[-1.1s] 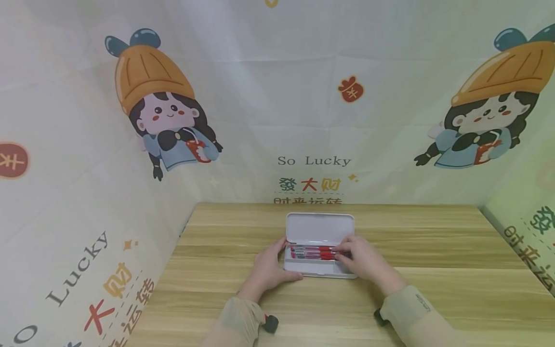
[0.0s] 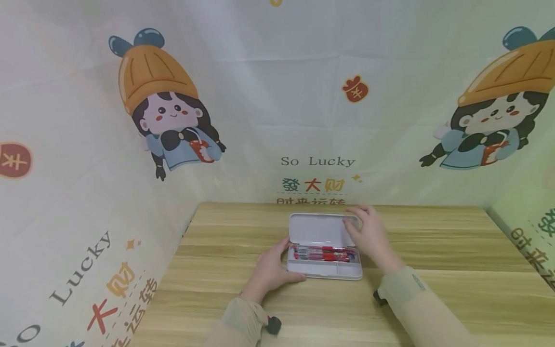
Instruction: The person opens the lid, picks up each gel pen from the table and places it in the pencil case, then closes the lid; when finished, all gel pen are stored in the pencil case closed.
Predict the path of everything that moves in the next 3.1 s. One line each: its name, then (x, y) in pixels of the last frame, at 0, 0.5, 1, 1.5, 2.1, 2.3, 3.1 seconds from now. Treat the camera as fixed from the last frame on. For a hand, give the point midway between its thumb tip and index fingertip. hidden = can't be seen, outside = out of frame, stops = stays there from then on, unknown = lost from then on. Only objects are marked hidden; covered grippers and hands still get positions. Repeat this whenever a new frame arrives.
white pencil case with hinged lid: (324, 247) (324, 246) (324, 248) (325, 253) (324, 260) stops
right hand: (334, 212) (333, 206) (333, 211) (333, 221) (333, 242) (333, 247) (333, 260)

